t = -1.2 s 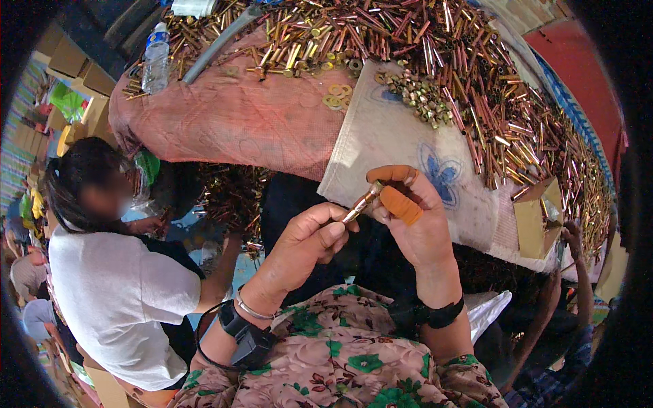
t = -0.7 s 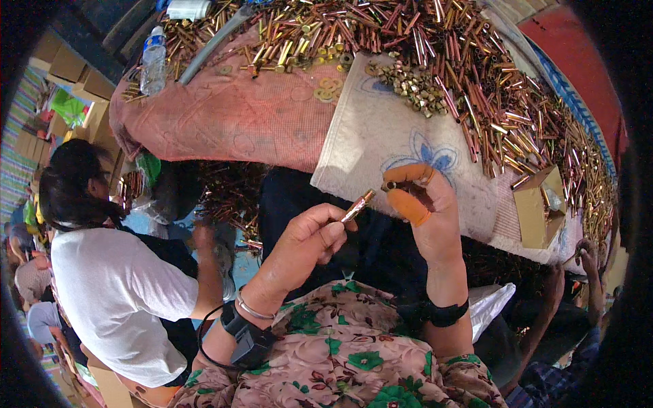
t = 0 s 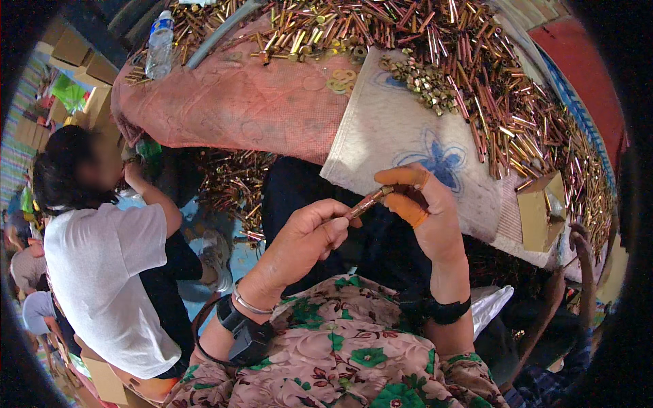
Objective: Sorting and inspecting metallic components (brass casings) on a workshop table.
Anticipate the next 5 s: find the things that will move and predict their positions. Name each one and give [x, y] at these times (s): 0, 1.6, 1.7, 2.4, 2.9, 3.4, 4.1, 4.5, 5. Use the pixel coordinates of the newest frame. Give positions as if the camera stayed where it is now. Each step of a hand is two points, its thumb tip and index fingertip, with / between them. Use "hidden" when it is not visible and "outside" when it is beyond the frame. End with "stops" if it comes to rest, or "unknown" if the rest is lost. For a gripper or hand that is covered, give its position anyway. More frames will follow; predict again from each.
copper-coloured sleeve anchor bolt: [364, 205] [365, 208] [365, 205] [347, 199] [309, 177] hidden hidden hidden hidden
small brass cone nut: [387, 190] hidden hidden hidden [320, 162] hidden hidden hidden hidden
long brass hex bolt: hidden hidden hidden hidden hidden hidden [264, 60] [345, 99] [369, 92]
left hand: [347, 220]/[356, 225] [348, 219]/[354, 223] [351, 219]/[357, 223] [334, 214]/[340, 219] [299, 192]/[301, 190] [240, 132]/[232, 119] [260, 81]/[258, 84] [352, 132]/[348, 132] [334, 81]/[328, 72]
right hand: [387, 199]/[385, 181] [380, 184]/[380, 180] [383, 183]/[382, 179] [360, 179]/[361, 178] [369, 140]/[372, 142] [386, 112]/[388, 108] [381, 115]/[383, 109] [350, 109]/[351, 100] [381, 108]/[379, 100]

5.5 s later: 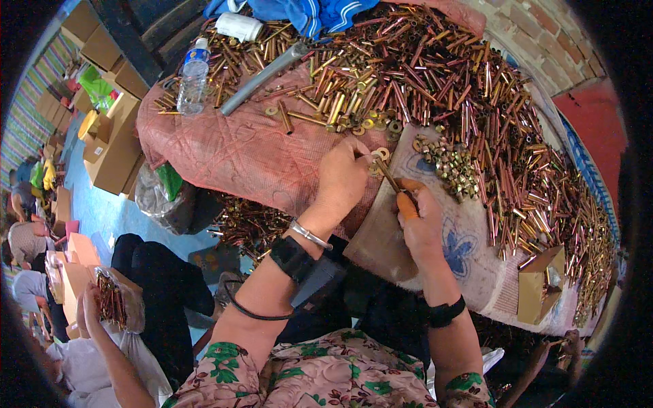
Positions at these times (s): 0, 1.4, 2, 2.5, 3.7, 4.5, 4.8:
long brass hex bolt: [390, 177] [384, 205] [360, 221] [369, 222] [377, 242] [366, 279] [367, 280]
copper-coloured metal sleeve: [285, 116] [310, 154] [321, 184] [369, 221] [383, 242] [367, 282] [368, 283]
flat brass washer: [371, 160] hidden [374, 233] [383, 246] hidden hidden hidden
small brass cone nut: hidden hidden hidden hidden [419, 229] [388, 263] [389, 264]
left hand: [366, 158]/[362, 156] [310, 157]/[314, 156] [333, 190]/[338, 188] [374, 225]/[381, 220] [371, 254]/[379, 255] [358, 289]/[365, 285] [358, 290]/[365, 287]
right hand: [400, 199]/[401, 187] [389, 219]/[387, 202] [377, 240]/[381, 220] [396, 222]/[405, 192] [418, 235]/[420, 220] [390, 271]/[390, 256] [393, 269]/[392, 254]

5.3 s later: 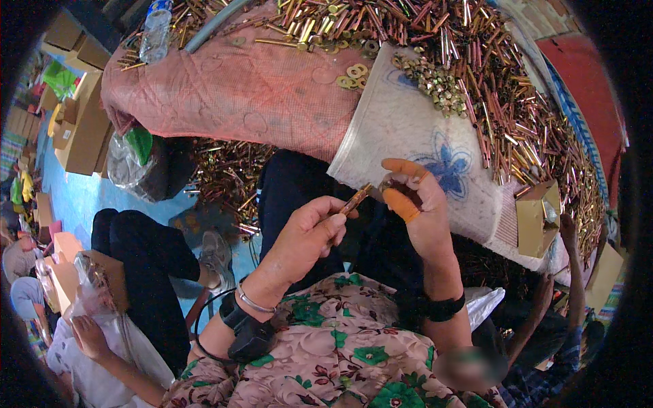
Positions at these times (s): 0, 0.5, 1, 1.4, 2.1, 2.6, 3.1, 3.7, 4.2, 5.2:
long brass hex bolt: [353, 203] [354, 204] [359, 207] [360, 208] [357, 211] [354, 209] [350, 200] [343, 197] [295, 172] hidden
copper-coloured metal sleeve: [355, 201] [356, 202] [361, 205] [362, 206] [359, 210] [356, 208] [353, 198] [345, 196] [297, 170] hidden
small brass cone nut: [384, 187] [378, 185] [378, 191] [379, 192] hidden hidden hidden hidden [311, 158] hidden
left hand: [345, 216]/[352, 214] [345, 216]/[348, 211] [348, 218]/[351, 216] [349, 220]/[352, 218] [342, 224]/[345, 219] [341, 223]/[341, 218] [338, 215]/[339, 210] [332, 209]/[335, 204] [286, 189]/[285, 180] [308, 51]/[295, 45]
right hand: [388, 190]/[389, 172] [383, 190]/[381, 178] [384, 195]/[381, 183] [382, 194]/[381, 184] [373, 193]/[381, 190] [377, 189]/[376, 193] [369, 184]/[369, 182] [357, 178]/[362, 175] [358, 149]/[362, 143] [379, 105]/[382, 96]

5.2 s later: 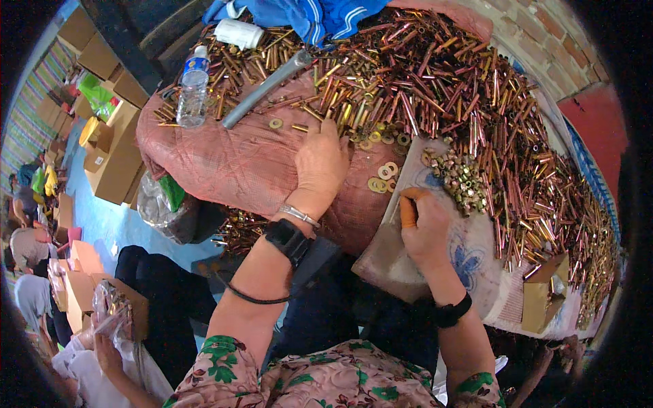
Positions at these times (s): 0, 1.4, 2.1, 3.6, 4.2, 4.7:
long brass hex bolt: hidden [410, 181] [398, 193] [399, 189] [404, 187] [397, 202]
flat brass washer: hidden hidden [384, 177] [405, 196] [409, 193] [403, 210]
left hand: [343, 140]/[331, 133] [380, 170]/[376, 156] [378, 178]/[377, 174] [363, 129]/[362, 122] [362, 151]/[362, 141] [333, 160]/[343, 165]

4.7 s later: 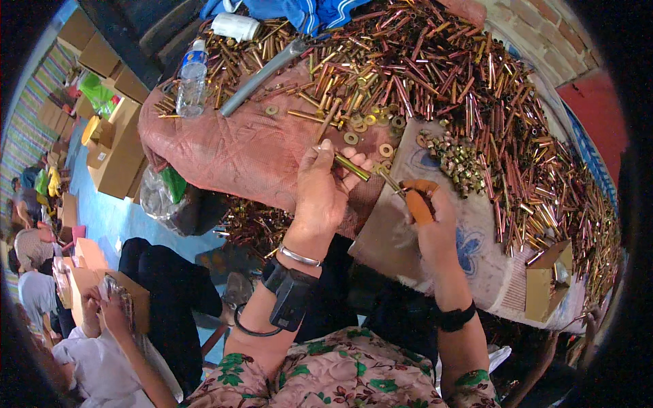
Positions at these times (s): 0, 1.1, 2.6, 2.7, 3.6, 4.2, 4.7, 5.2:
long brass hex bolt: [392, 183] [375, 209] [394, 225] [394, 224] [390, 222] [394, 225] [401, 239] [398, 253]
flat brass washer: [399, 191] [385, 220] [403, 254] [404, 254] [404, 248] hidden hidden hidden
yellow brass sleeve: [352, 166] [366, 200] [393, 222] [394, 223] [389, 221] [395, 216] [406, 230] [402, 249]
small brass cone nut: hidden hidden hidden hidden hidden [464, 191] [448, 214] [416, 234]
left hand: [326, 142]/[336, 147] [344, 166]/[348, 175] [396, 200]/[396, 206] [396, 201]/[396, 208] [380, 196]/[392, 198] [398, 219]/[404, 220] [407, 239]/[417, 233] [393, 264]/[399, 261]
right hand: [409, 194]/[406, 186] [392, 228]/[396, 210] [421, 228]/[412, 213] [422, 229]/[412, 214] [435, 207]/[431, 197] [461, 193]/[471, 193] [457, 214]/[445, 208] [423, 236]/[417, 225]

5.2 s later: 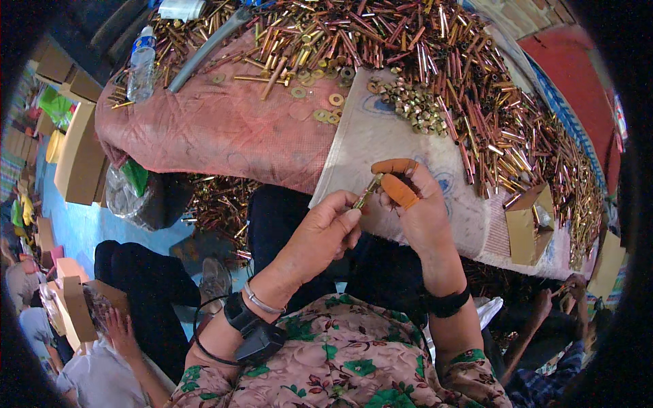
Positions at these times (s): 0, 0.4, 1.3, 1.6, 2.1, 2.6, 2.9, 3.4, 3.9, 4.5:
long brass hex bolt: [362, 200] [354, 210] [345, 212] [347, 212] [331, 234] [324, 246] [293, 229] hidden hidden hidden
yellow brass sleeve: [365, 196] [357, 207] [346, 211] [348, 211] [333, 234] [325, 245] [293, 227] hidden hidden hidden
small brass cone nut: [379, 177] [368, 194] hidden hidden hidden hidden [300, 217] hidden hidden hidden
left hand: [358, 212]/[365, 209] [349, 220]/[356, 217] [338, 227]/[339, 217] [334, 231]/[335, 224] [325, 246]/[328, 239] [319, 254]/[322, 246] [286, 244]/[287, 235] [237, 207]/[220, 189] [221, 79]/[212, 63] [229, 87]/[232, 72]
right hand: [386, 179]/[378, 169] [371, 188]/[370, 181] [359, 190]/[366, 191] [363, 185]/[367, 187] [336, 219]/[343, 217] [330, 228]/[332, 228] [333, 223]/[327, 214] [379, 148]/[374, 138] [369, 151]/[367, 139] [375, 164]/[370, 149]

